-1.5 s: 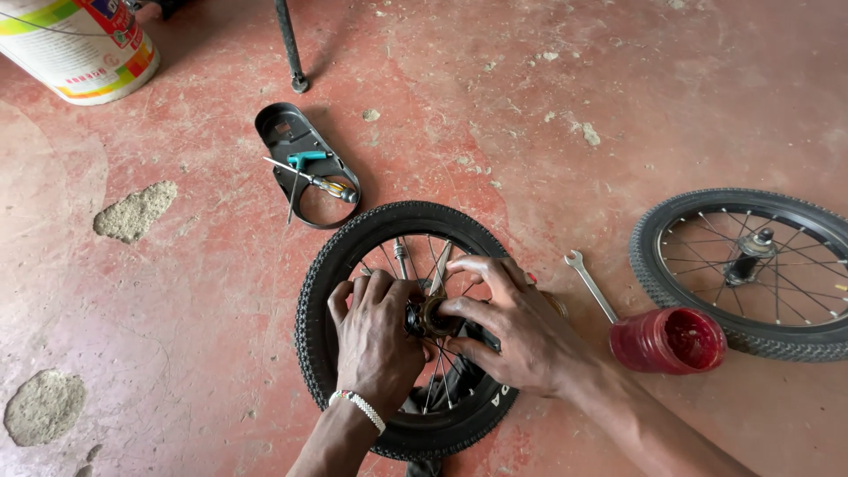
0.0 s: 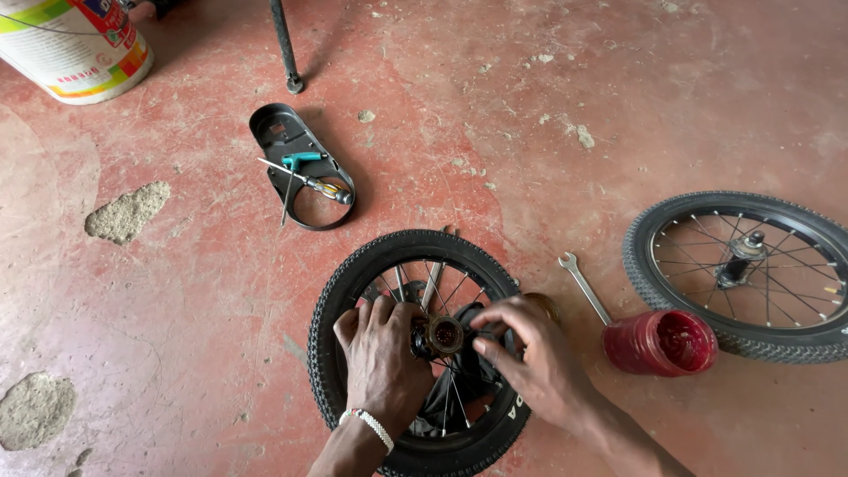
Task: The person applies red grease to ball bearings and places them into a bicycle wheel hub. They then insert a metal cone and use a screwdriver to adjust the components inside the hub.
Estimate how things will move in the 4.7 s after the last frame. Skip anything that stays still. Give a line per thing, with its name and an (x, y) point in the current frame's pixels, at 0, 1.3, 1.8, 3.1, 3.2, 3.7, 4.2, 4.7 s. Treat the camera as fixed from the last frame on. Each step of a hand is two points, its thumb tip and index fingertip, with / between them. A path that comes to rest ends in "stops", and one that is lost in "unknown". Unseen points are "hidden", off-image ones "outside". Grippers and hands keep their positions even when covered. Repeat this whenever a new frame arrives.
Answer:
small black Kenda bicycle wheel with open hub and sprocket: (424, 352) (457, 362) (445, 430) stops
black and yellow screwdriver handle: (331, 192) (331, 192) (378, 209) (570, 288) (563, 284) (561, 277) (538, 300) (603, 304)
steel screwdriver shaft: (282, 170) (282, 170) (332, 182) (397, 247) (425, 278) (466, 298) (468, 324) (485, 377)
left hand: (422, 348)/(419, 320) (411, 350)/(408, 349) (354, 258)/(379, 261) (385, 295)/(398, 271) (408, 306)/(420, 286) (434, 319)/(445, 308) (462, 337)/(478, 295) (446, 447)/(423, 370)
right hand: (476, 346)/(477, 329) (463, 367)/(460, 368) (391, 238)/(387, 204) (609, 266)/(585, 272) (609, 261)/(578, 266) (587, 251)/(564, 269) (536, 287)/(538, 290) (546, 326)/(529, 318)

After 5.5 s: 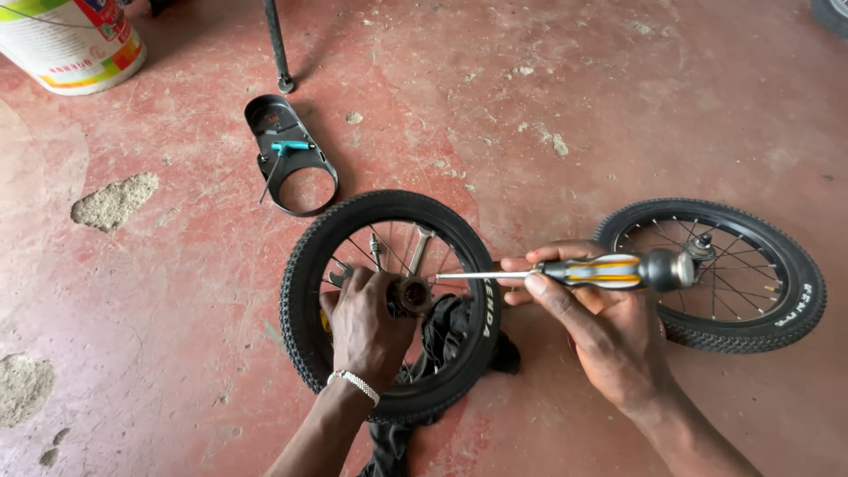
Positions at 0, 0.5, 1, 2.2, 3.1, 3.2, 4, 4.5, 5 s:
small black Kenda bicycle wheel with open hub and sprocket: (392, 306) (384, 291) (385, 291) (385, 291) (377, 293) (377, 292) (385, 281) stops
black and yellow screwdriver handle: (612, 272) (561, 300) (542, 312) (545, 323) (550, 229) (550, 227) (528, 152) stops
steel screwdriver shaft: (482, 276) (448, 284) (442, 290) (437, 291) (476, 217) (486, 207) (470, 161) stops
left hand: (417, 307)/(403, 291) (414, 290)/(395, 279) (414, 294)/(396, 282) (414, 290)/(393, 281) (405, 295)/(384, 284) (404, 297)/(383, 285) (401, 297)/(386, 269) (398, 296)/(390, 268) (407, 291)/(391, 270)
right hand: (536, 288)/(531, 258) (496, 309)/(486, 279) (479, 322)/(475, 289) (480, 323)/(475, 288) (538, 217)/(524, 226) (537, 220)/(525, 222) (411, 298)/(410, 271) (401, 306)/(404, 274) (429, 310)/(412, 271)

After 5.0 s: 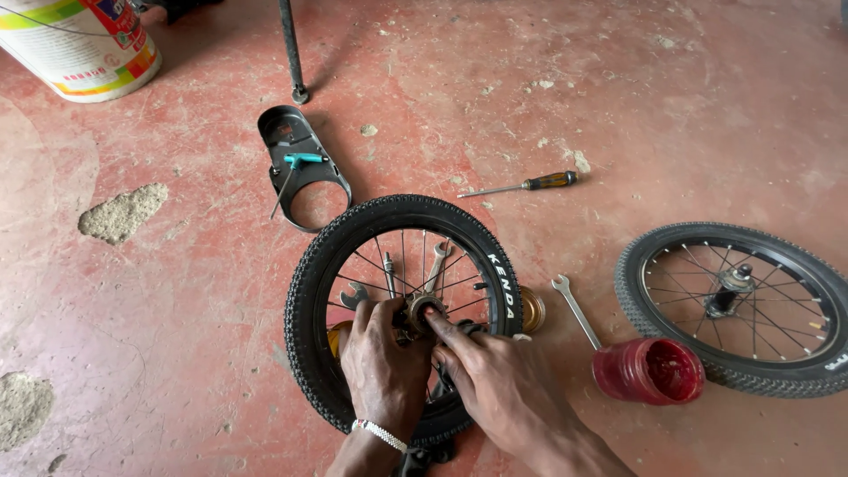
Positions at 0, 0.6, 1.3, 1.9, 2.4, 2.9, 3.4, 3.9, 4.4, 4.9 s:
small black Kenda bicycle wheel with open hub and sprocket: (404, 319) (402, 319) (422, 321) (498, 322) (433, 325) (464, 331) (460, 325) (485, 325) (477, 333) (483, 335)
left hand: (422, 331)/(405, 306) (415, 340)/(408, 307) (457, 335)/(419, 304) (451, 298)/(457, 315) (418, 316)/(462, 342) (358, 287)/(392, 307) (345, 287)/(385, 308) (352, 283)/(399, 309) (355, 289)/(399, 315) (366, 290)/(402, 317)
right hand: (447, 358)/(430, 313) (440, 351)/(423, 319) (556, 301)/(566, 285) (562, 291)/(557, 269) (526, 299)/(501, 318) (575, 309)/(567, 303) (614, 364)/(666, 356) (629, 362)/(619, 354) (628, 346)/(640, 317) (516, 345)/(500, 315)

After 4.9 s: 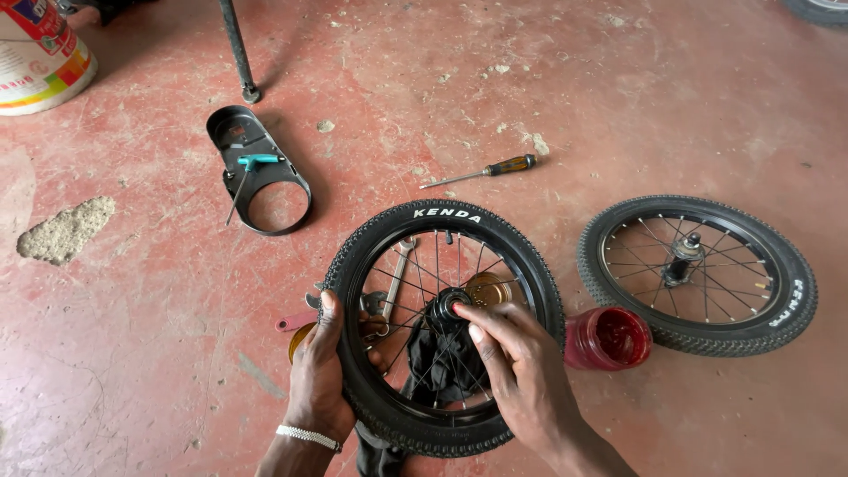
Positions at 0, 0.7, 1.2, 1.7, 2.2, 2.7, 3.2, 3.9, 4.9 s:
small black Kenda bicycle wheel with open hub and sprocket: (444, 327) (437, 329) (434, 316) (439, 329) (458, 330) (480, 339) (400, 333) (419, 322) (423, 322)
left hand: (322, 293)/(363, 316) (332, 295)/(363, 316) (342, 290)/(362, 299) (315, 291)/(359, 316) (403, 322)/(404, 262) (472, 375)/(456, 280) (444, 343)/(392, 310) (420, 326)/(423, 315) (400, 315)/(415, 321)
right hand: (474, 334)/(457, 307) (462, 340)/(456, 317) (500, 290)/(485, 282) (453, 359)/(491, 271) (489, 329)/(507, 256) (481, 261)/(459, 229) (588, 337)/(620, 317) (606, 329)/(613, 318) (460, 346)/(446, 310)

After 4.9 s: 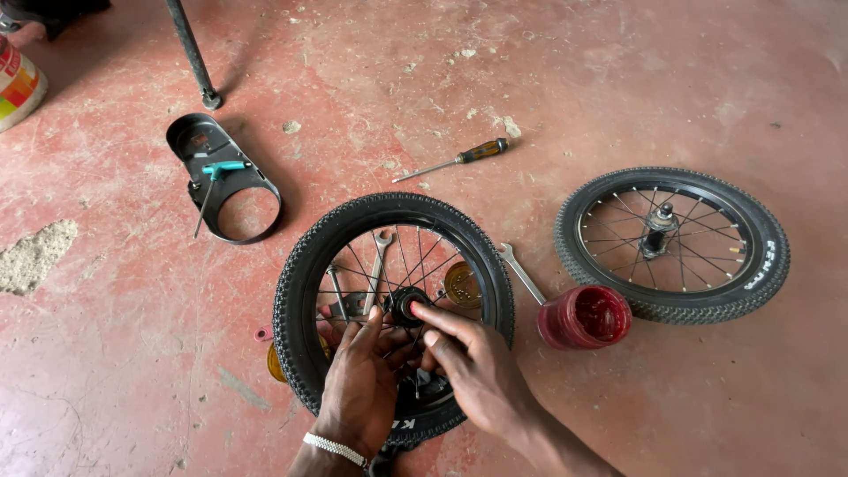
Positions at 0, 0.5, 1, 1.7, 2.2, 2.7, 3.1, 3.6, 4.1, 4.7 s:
left hand: (370, 314)/(386, 319) (377, 316)/(395, 323) (382, 317)/(398, 319) (378, 314)/(388, 310) (386, 317)/(392, 318) (380, 314)/(393, 319) (384, 315)/(396, 322) (389, 317)/(405, 330) (392, 322)/(409, 324) (384, 315)/(396, 321)
right hand: (429, 341)/(415, 306) (386, 352)/(393, 333) (420, 320)/(407, 309) (541, 321)/(558, 322) (558, 315)/(566, 303) (481, 311)/(451, 303) (440, 336)/(420, 308) (412, 335)/(411, 304) (466, 311)/(438, 295) (449, 342)/(466, 285)

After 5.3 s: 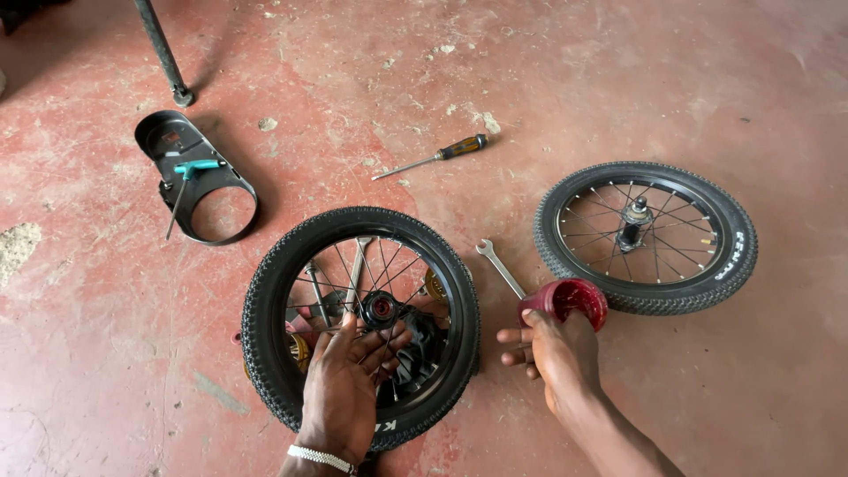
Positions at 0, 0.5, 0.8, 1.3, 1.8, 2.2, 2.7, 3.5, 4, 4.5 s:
small black Kenda bicycle wheel with open hub and sprocket: (360, 329) (328, 330) (311, 323) (313, 324) (318, 328) (325, 332) (331, 332) (336, 335) (339, 334) (345, 333)
small steel ball bearings: hidden (449, 283) (449, 283) (448, 284) (454, 281) (458, 280) (453, 278) (455, 276) (455, 283) (427, 276)
left hand: (342, 319)/(356, 325) (313, 321)/(332, 322) (300, 318)/(322, 314) (301, 319)/(326, 314) (309, 322)/(317, 317) (315, 323)/(326, 323) (321, 323)/(331, 322) (325, 328)/(334, 325) (330, 328)/(337, 327) (322, 321)/(342, 328)
right hand: (533, 313)/(541, 321) (544, 317)/(570, 294) (481, 322)/(483, 286) (468, 319)/(447, 295) (462, 293)/(457, 281) (458, 292)/(455, 290) (469, 281)/(458, 274) (458, 287)/(455, 285) (468, 271)/(452, 274) (474, 255)/(433, 274)

